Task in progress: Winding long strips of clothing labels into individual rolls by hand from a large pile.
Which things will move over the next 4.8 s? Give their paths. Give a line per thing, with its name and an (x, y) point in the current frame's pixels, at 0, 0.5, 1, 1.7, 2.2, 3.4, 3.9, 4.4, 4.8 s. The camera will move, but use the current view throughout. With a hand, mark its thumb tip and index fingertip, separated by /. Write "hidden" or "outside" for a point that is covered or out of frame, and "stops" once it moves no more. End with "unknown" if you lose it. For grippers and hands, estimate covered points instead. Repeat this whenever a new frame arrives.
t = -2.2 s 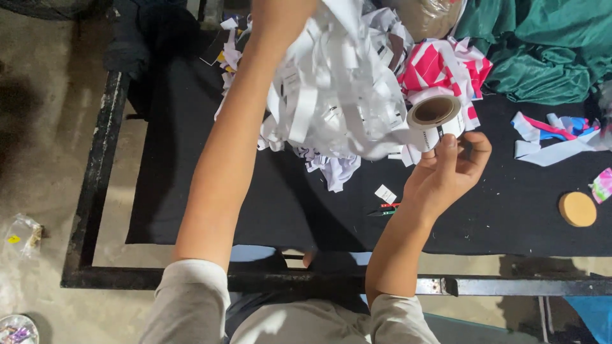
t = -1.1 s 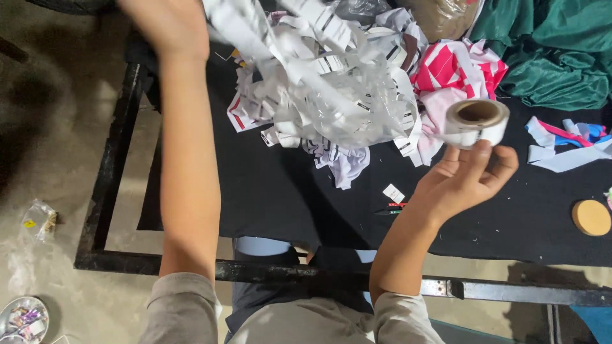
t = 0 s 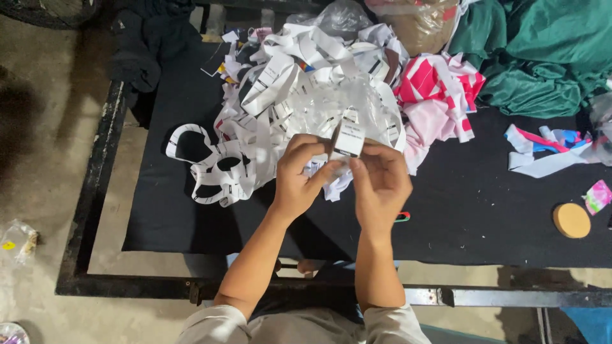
roll of white clothing labels on a cardboard core: (346, 140) (333, 136) (337, 128) (337, 133) (339, 130) (340, 147) (343, 150) (342, 154) (344, 156)
left hand: (339, 158)/(335, 150) (332, 157)/(327, 143) (330, 151)/(320, 127) (331, 159)/(321, 134) (329, 157)/(328, 136) (326, 166)/(330, 134) (326, 169)/(331, 134) (335, 175)/(333, 135) (335, 177)/(334, 141)
right hand: (353, 154)/(367, 149) (342, 156)/(349, 141) (344, 155)/(347, 137) (340, 153)/(353, 139) (342, 152)/(355, 137) (336, 163)/(359, 143) (331, 165)/(360, 144) (333, 166)/(359, 145) (334, 171)/(361, 147)

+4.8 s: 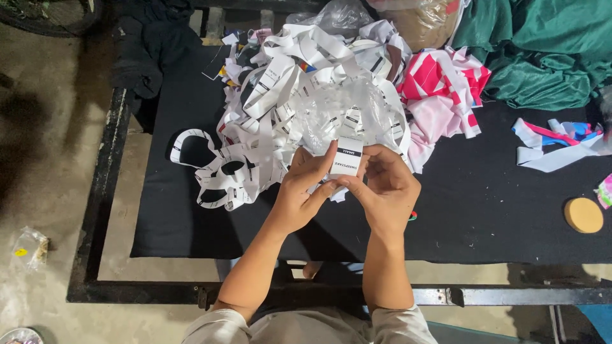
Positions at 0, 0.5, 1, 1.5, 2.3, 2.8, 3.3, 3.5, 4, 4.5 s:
roll of white clothing labels on a cardboard core: (347, 159) (343, 159) (325, 153) (332, 159) (330, 181) (330, 176) (314, 182) (317, 182) (332, 189) (325, 182)
left hand: (338, 180)/(336, 144) (339, 184)/(330, 145) (320, 174)/(308, 137) (328, 178)/(311, 139) (322, 195)/(313, 163) (330, 187)/(311, 150) (315, 179)/(296, 148) (319, 186)/(301, 153) (331, 200)/(316, 163) (325, 189)/(321, 164)
right hand: (338, 174)/(364, 149) (337, 175)/(357, 147) (328, 174)/(344, 149) (337, 174)/(347, 156) (334, 202)/(336, 192) (328, 193)/(332, 180) (309, 205)/(318, 182) (313, 204)/(320, 185) (321, 209)/(329, 190) (325, 210)/(345, 187)

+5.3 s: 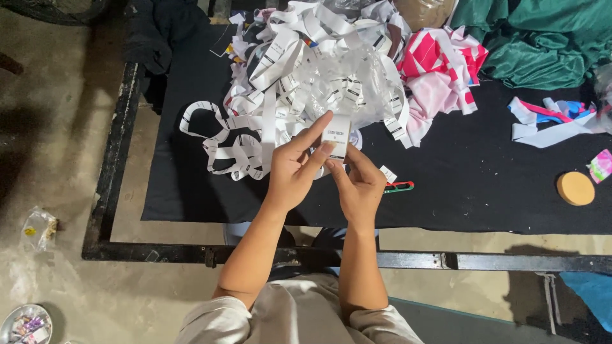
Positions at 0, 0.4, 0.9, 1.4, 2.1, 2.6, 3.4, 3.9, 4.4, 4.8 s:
roll of white clothing labels on a cardboard core: (336, 136) (350, 130) (356, 128) (340, 127) (320, 139) stops
left hand: (332, 144)/(328, 108) (345, 149)/(331, 118) (346, 152)/(330, 124) (331, 143)/(325, 122) (316, 150)/(314, 136) (316, 150)/(314, 145) (318, 151)/(318, 135) (320, 153)/(326, 140) (319, 152)/(319, 132) (320, 154)/(320, 142)
right hand: (323, 157)/(337, 140) (339, 153)/(347, 144) (341, 148)/(350, 141) (338, 146)/(337, 126) (320, 150)/(317, 152) (323, 146)/(317, 146) (329, 147)/(320, 154) (330, 146)/(322, 156) stops

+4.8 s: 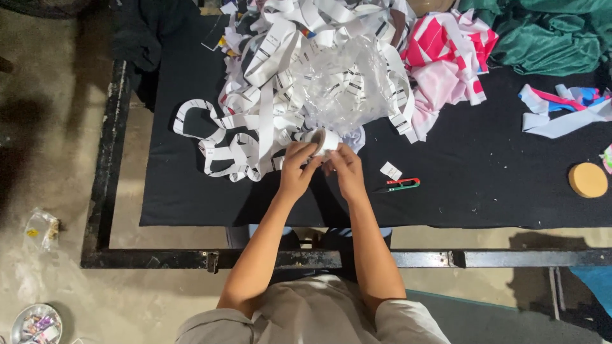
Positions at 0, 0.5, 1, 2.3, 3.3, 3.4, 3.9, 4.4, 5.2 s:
roll of white clothing labels on a cardboard core: (325, 142) (326, 142) (327, 147) (374, 135) (414, 144) (413, 145) (402, 146) (394, 145) (391, 147)
tangled bunch of white label strips: (259, 89) (259, 89) (259, 89) (259, 89) (277, 93) (271, 70) (269, 110) (268, 108) hidden
left hand: (322, 156)/(322, 143) (324, 157)/(321, 151) (326, 160)/(322, 147) (314, 161)/(309, 141) (276, 82)/(272, 66) (252, 53)/(249, 32) (243, 93)/(197, 79) (272, 117)/(271, 105) unknown
right hand: (332, 149)/(328, 158) (328, 152)/(327, 151) (332, 150)/(331, 160) (384, 138)/(377, 132) (427, 149)/(416, 142) (425, 149)/(414, 142) (413, 148)/(405, 141) (402, 150)/(396, 150) (398, 154)/(393, 148)

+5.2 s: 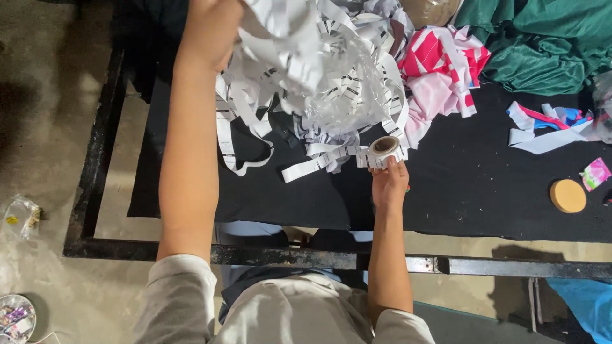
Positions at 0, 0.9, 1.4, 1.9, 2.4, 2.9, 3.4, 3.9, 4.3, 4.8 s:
roll of white clothing labels on a cardboard core: (384, 150) (377, 149) (377, 149) (373, 150) (342, 155) (324, 146) (326, 148) (326, 150) (329, 151) (321, 154)
tangled bunch of white label strips: hidden (252, 101) (240, 62) (246, 115) stops
right hand: (390, 157)/(386, 151) (382, 152)/(377, 153) (383, 153)/(378, 152) (380, 154)/(374, 152) (340, 158)/(341, 159) (323, 158)/(329, 154) (327, 160)/(326, 154) (329, 162)/(326, 154) (327, 163)/(326, 156) (317, 165)/(319, 161)

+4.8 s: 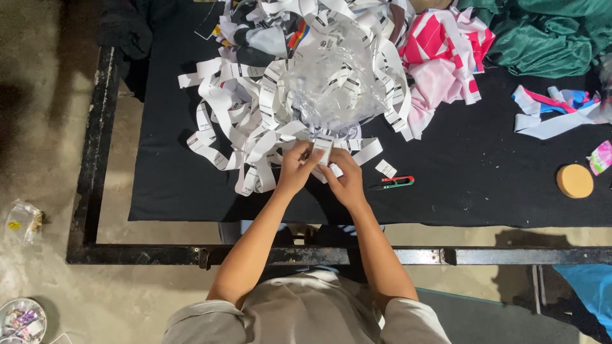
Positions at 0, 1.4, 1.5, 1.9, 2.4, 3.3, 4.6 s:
roll of white clothing labels on a cardboard core: (322, 150) (334, 148) (334, 147) (335, 147) (339, 148) (329, 145) (304, 165)
left hand: (324, 150)/(323, 154) (325, 152)/(328, 159) (325, 152)/(329, 158) (326, 153)/(332, 149) (331, 156)/(334, 141) (325, 154)/(326, 141) (316, 163)/(306, 155)
right hand: (319, 162)/(320, 157) (345, 156)/(336, 160) (344, 156)/(335, 162) (345, 155)/(338, 160) (346, 156)/(339, 162) (323, 163)/(329, 153) (315, 178)/(313, 160)

